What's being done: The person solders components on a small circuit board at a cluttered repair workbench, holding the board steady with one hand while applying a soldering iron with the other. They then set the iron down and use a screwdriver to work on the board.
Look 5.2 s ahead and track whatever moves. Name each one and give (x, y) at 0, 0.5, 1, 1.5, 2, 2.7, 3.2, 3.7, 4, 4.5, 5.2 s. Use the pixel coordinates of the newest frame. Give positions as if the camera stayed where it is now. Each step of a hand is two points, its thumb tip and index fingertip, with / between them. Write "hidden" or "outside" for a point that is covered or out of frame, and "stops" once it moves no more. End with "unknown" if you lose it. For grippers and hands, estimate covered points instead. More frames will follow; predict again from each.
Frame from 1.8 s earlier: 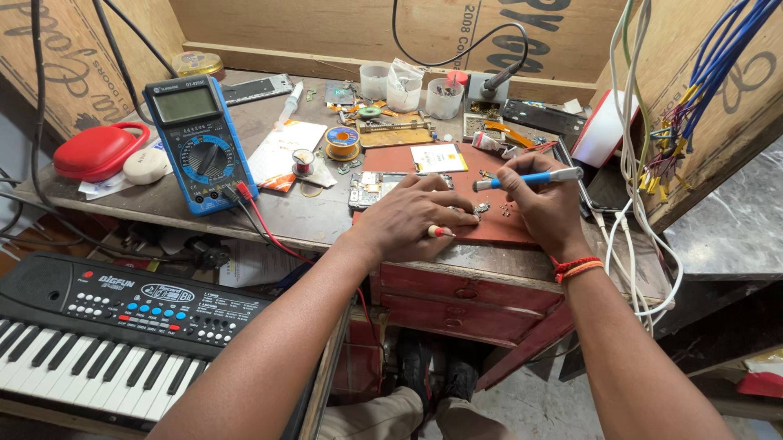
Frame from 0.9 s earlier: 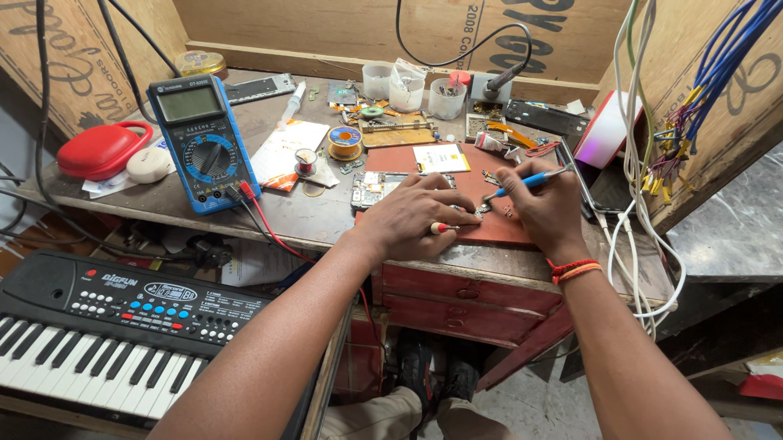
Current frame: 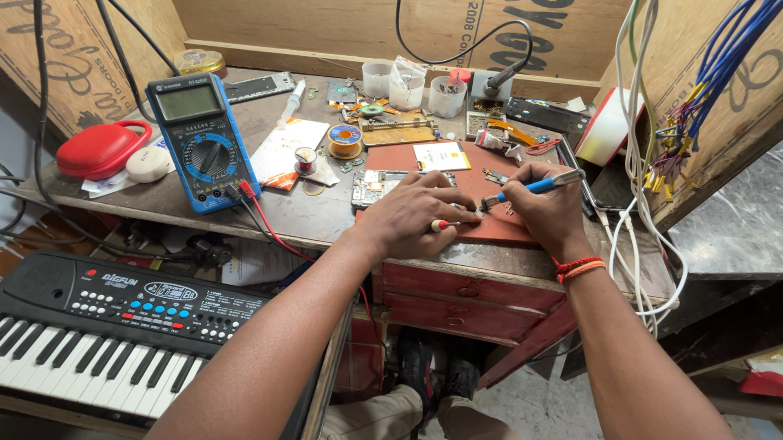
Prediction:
blue-handled brush tool: (532, 188) (533, 189) (546, 180) (543, 175) (530, 189) (535, 185) (538, 184) (531, 187) (547, 182) (530, 184) (539, 182)
right hand: (508, 184)/(509, 191) (507, 184)/(510, 191) (522, 171)/(522, 178) (524, 152)/(512, 177) (504, 185)/(507, 187) (511, 178)/(513, 184) (513, 177)/(515, 181) (504, 184)/(510, 187) (523, 168)/(526, 173) (506, 173)/(509, 185) (516, 172)/(518, 185)

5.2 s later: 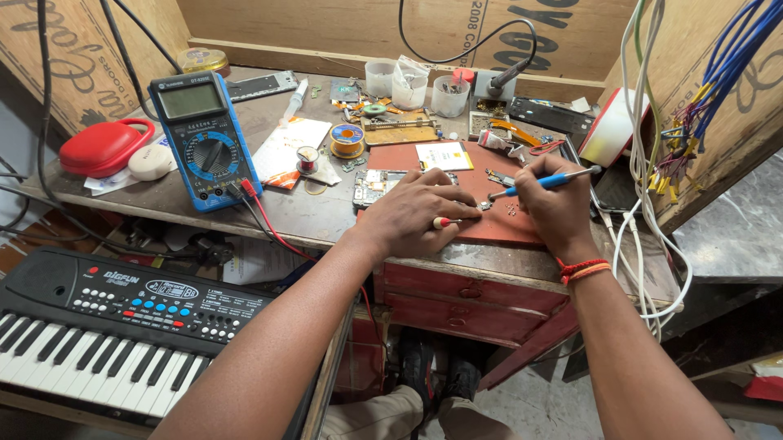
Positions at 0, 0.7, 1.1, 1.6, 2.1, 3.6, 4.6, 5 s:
right hand: (519, 173)/(521, 186) (511, 178)/(515, 189) (513, 177)/(515, 191) (517, 163)/(514, 166) (514, 179)/(514, 180) (515, 179)/(515, 189) (521, 182)/(517, 182) (518, 190)/(512, 188)

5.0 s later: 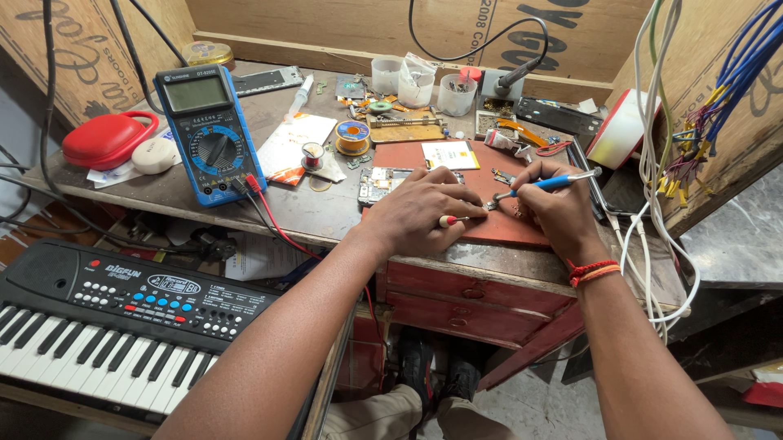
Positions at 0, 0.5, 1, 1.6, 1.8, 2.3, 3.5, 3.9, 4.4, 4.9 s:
blue-handled brush tool: (544, 186) (543, 187) (541, 193) (545, 174) (540, 176) (536, 177) (539, 176) (533, 177) stops
right hand: (523, 191)/(517, 189) (517, 194)/(513, 193) (515, 202)/(513, 203) (519, 179)/(519, 178) (521, 164)/(520, 182) (517, 168)/(516, 186) (514, 177)/(518, 182) (508, 176)/(511, 182) (500, 184)/(504, 187) (504, 183)/(506, 188)

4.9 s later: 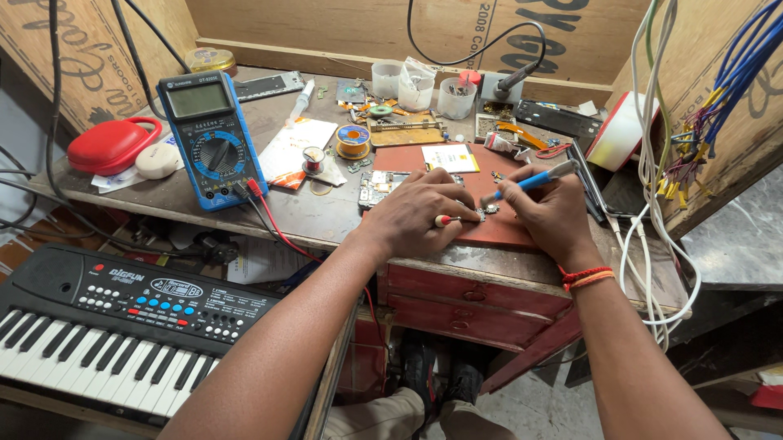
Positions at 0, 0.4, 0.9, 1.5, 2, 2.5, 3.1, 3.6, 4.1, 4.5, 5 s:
blue-handled brush tool: (530, 182) (528, 188) (537, 184) (537, 182) (532, 184) (534, 184) (544, 180) (540, 180) (546, 176) (536, 183) (536, 189)
right hand: (504, 186)/(506, 191) (500, 193)/(504, 198) (509, 176)/(511, 191) (508, 175)/(513, 196) (503, 182)/(507, 190) (506, 183)/(511, 188) (514, 175)/(517, 180) (511, 177)/(514, 182) (514, 170)/(518, 173) (507, 183)/(516, 184) (509, 194)/(518, 192)

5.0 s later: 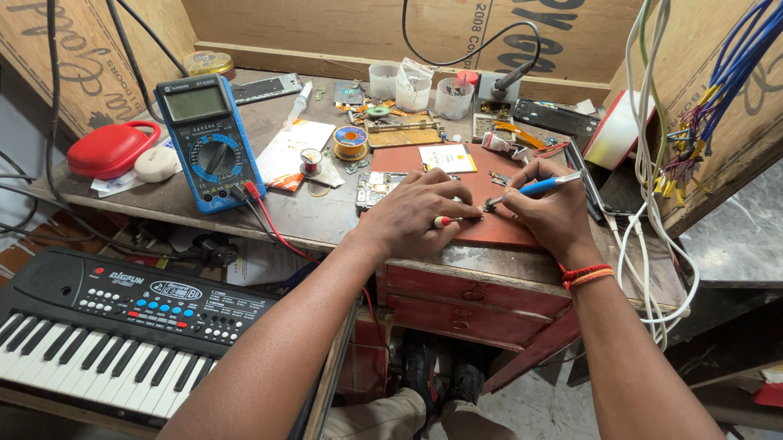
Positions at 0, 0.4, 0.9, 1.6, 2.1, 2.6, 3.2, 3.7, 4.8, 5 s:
blue-handled brush tool: (535, 188) (545, 175) (546, 176) (531, 182) (537, 177) (530, 181) (538, 176) (535, 194) stops
right hand: (508, 193)/(516, 191) (516, 169)/(524, 164) (524, 162)/(527, 177) (510, 173)/(512, 189) (512, 171)/(515, 185) (506, 177)/(509, 185) (515, 175)/(522, 174) (504, 195)/(509, 196) stops

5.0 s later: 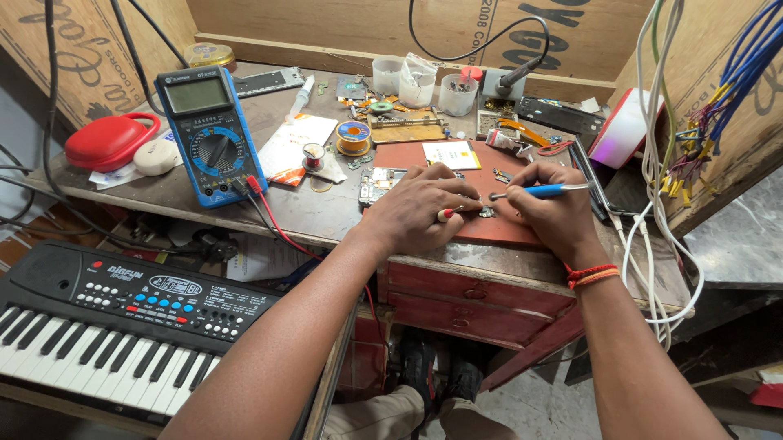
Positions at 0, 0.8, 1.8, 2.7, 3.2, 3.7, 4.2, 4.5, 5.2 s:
blue-handled brush tool: (540, 191) (550, 187) (554, 175) (534, 176) (549, 170) (548, 167) (528, 181) (528, 182) (539, 173)
right hand: (511, 191)/(515, 192) (528, 163)/(529, 195) (526, 159)/(530, 172) (523, 171)/(521, 179) (532, 162)/(527, 173) (531, 159)/(530, 167) (511, 178)/(512, 186) (512, 178)/(511, 185) (532, 169)/(530, 174)

